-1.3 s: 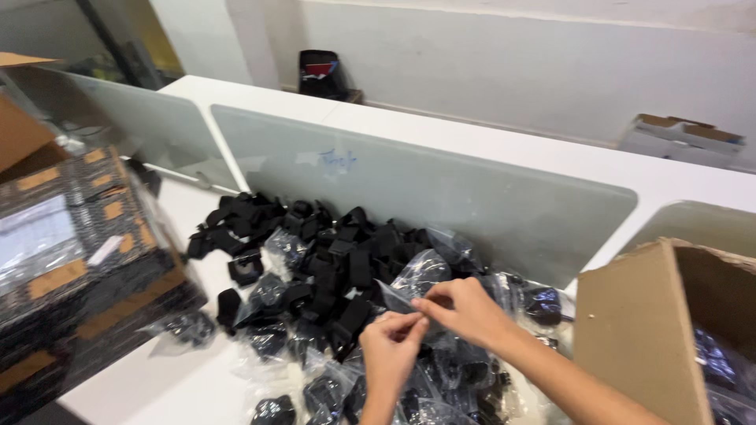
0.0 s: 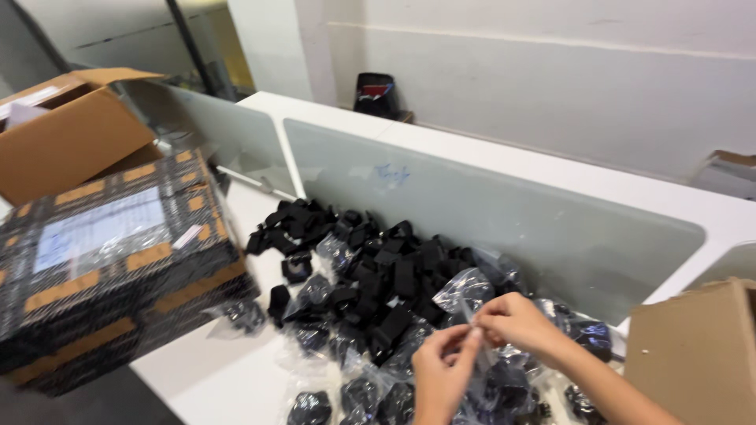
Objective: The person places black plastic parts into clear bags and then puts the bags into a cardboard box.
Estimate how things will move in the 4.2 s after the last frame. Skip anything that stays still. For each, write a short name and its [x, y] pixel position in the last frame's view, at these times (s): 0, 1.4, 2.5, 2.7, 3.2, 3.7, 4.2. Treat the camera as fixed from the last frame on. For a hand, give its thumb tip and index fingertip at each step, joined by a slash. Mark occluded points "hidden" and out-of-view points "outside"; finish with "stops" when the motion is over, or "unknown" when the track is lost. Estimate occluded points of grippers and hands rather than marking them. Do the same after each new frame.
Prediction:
clear zip bag with black part: [478, 342] [466, 356] [470, 361] [472, 364] [503, 353] [543, 270] [604, 189]
left hand: [474, 335]/[468, 330] [452, 328]/[454, 325] [460, 342]/[458, 338] [458, 338]/[459, 333] [466, 329]/[466, 322] [539, 215]/[539, 217] [606, 123]/[599, 118]
right hand: [476, 319]/[472, 329] [465, 348]/[461, 329] [483, 331]/[485, 329] [476, 346]/[478, 336] [483, 333]/[486, 325] [560, 226]/[555, 218] [639, 125]/[644, 122]

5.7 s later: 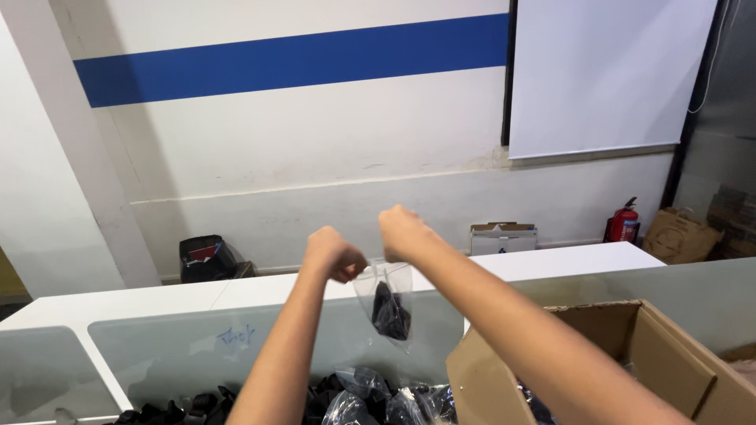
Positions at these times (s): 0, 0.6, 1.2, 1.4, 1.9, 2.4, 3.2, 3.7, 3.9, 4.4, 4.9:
clear zip bag with black part: [387, 305] [408, 312] [362, 381] [349, 415] outside outside outside outside outside stops
left hand: [358, 272]/[350, 271] [338, 281]/[338, 289] [333, 379]/[366, 366] [331, 397]/[360, 381] outside/[323, 406] outside outside outside outside outside outside
right hand: [398, 248]/[395, 240] [407, 267]/[405, 265] [371, 335]/[365, 322] [379, 361]/[372, 356] [379, 405]/[377, 397] outside outside/[384, 424] [393, 416]/[388, 412] [392, 404]/[386, 392] [392, 404]/[393, 399] [386, 404]/[387, 399]

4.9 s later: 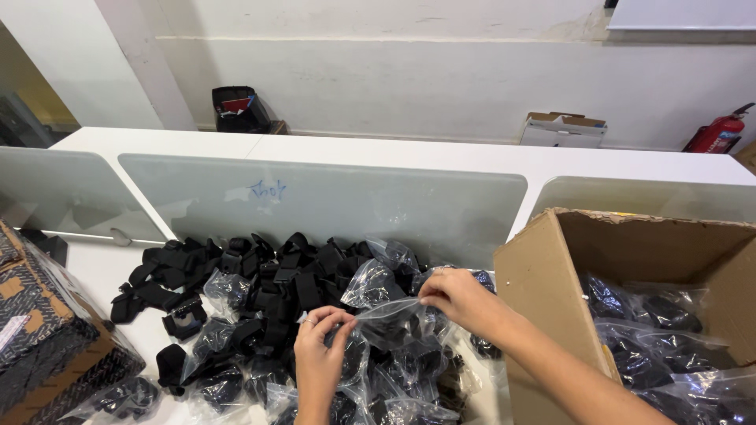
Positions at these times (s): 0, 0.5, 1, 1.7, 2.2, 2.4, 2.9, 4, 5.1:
clear zip bag with black part: [396, 326] [397, 324] [403, 324] [404, 324] [405, 331] [410, 333] [406, 337] [483, 326] outside
left hand: [352, 323]/[349, 320] [356, 320]/[353, 318] [370, 324]/[369, 313] [380, 324]/[374, 315] [378, 320]/[371, 322] [380, 318]/[376, 309] [382, 320]/[375, 322] [446, 291]/[440, 285] [734, 263]/[734, 252]
right hand: [421, 300]/[422, 295] [423, 298]/[421, 296] [422, 299]/[420, 294] [421, 301]/[419, 294] [416, 310]/[421, 305] [416, 306]/[420, 301] [410, 321]/[416, 309] [459, 294]/[466, 287] [739, 295]/[713, 272]

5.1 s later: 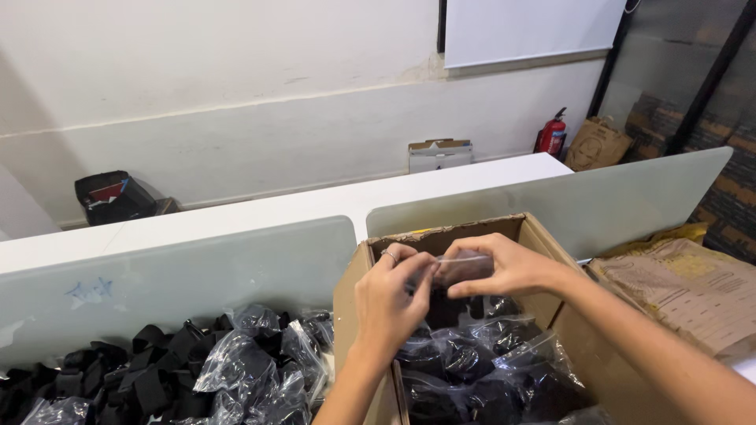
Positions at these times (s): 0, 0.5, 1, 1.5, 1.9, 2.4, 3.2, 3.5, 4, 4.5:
clear zip bag with black part: [452, 295] [413, 292] [410, 300] [417, 318] [404, 321] stops
clear zip bag with black part: hidden hidden [242, 406] [242, 406] [242, 406] [242, 406] outside [197, 392] [222, 377] [257, 384]
left hand: [431, 269]/[430, 260] [390, 291]/[391, 270] [384, 290]/[389, 269] [384, 291]/[391, 276] [374, 302]/[370, 290] outside/[191, 415] outside [131, 413]/[150, 407] [180, 399]/[205, 393] [208, 381]/[217, 377]
right hand: [455, 292]/[443, 276] [424, 279]/[420, 280] [402, 320]/[395, 288] [407, 340]/[399, 308] [402, 327]/[390, 285] [233, 396]/[215, 363] outside/[226, 392] outside/[207, 367] [205, 388]/[206, 381] [227, 369]/[229, 370]

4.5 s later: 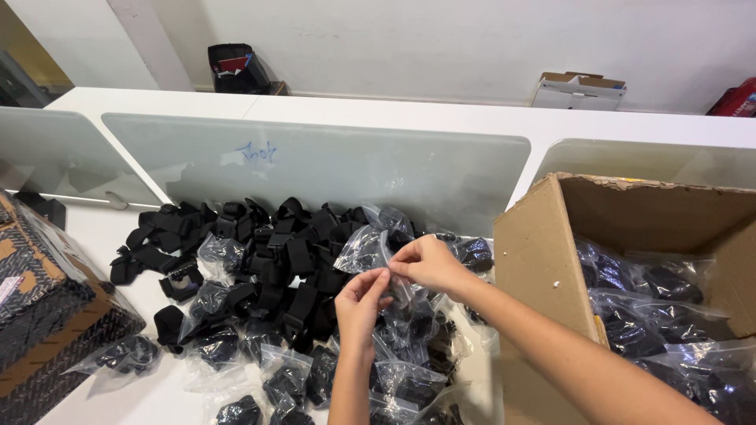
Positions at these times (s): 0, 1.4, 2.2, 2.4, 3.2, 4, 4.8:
clear zip bag with black part: [399, 287] [399, 302] [404, 302] [404, 293] [358, 295] [330, 311] [394, 296]
left hand: [382, 273]/[385, 271] [382, 279]/[387, 283] [385, 285]/[384, 287] [371, 283]/[369, 287] [349, 300]/[364, 287] [304, 302]/[316, 292] [352, 315]/[355, 282]
right hand: [395, 266]/[393, 268] [390, 281]/[394, 282] [409, 268]/[420, 265] [423, 253]/[424, 241] [381, 282]/[358, 268] [373, 346]/[371, 317] [394, 275]/[392, 272]

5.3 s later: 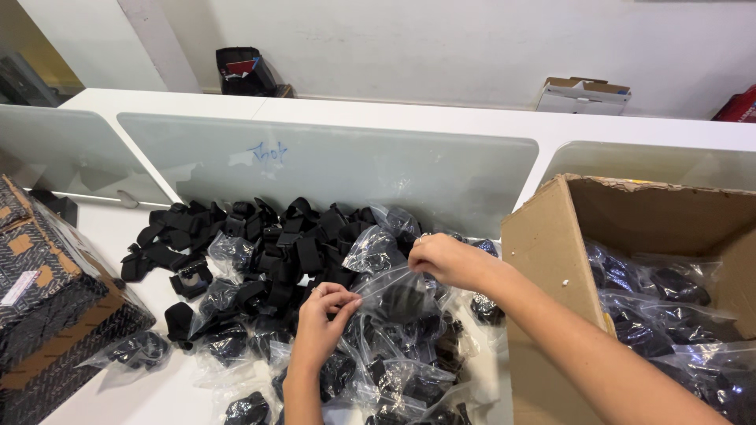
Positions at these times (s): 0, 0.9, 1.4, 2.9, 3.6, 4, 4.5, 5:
clear zip bag with black part: [398, 297] [394, 301] [393, 307] [395, 312] [397, 310] [400, 300] [416, 290] [478, 280]
left hand: [359, 303]/[359, 297] [351, 300]/[349, 293] [352, 299]/[349, 299] [377, 302]/[373, 297] [380, 297]/[374, 293] [377, 281]/[374, 279] [390, 263]/[383, 261] [438, 242]/[427, 236]
right hand: [417, 270]/[414, 268] [417, 276]/[414, 275] [401, 284]/[403, 280] [400, 297]/[403, 292] [391, 300]/[395, 290] [386, 280]/[392, 275] [405, 264]/[430, 250] [483, 254]/[495, 242]

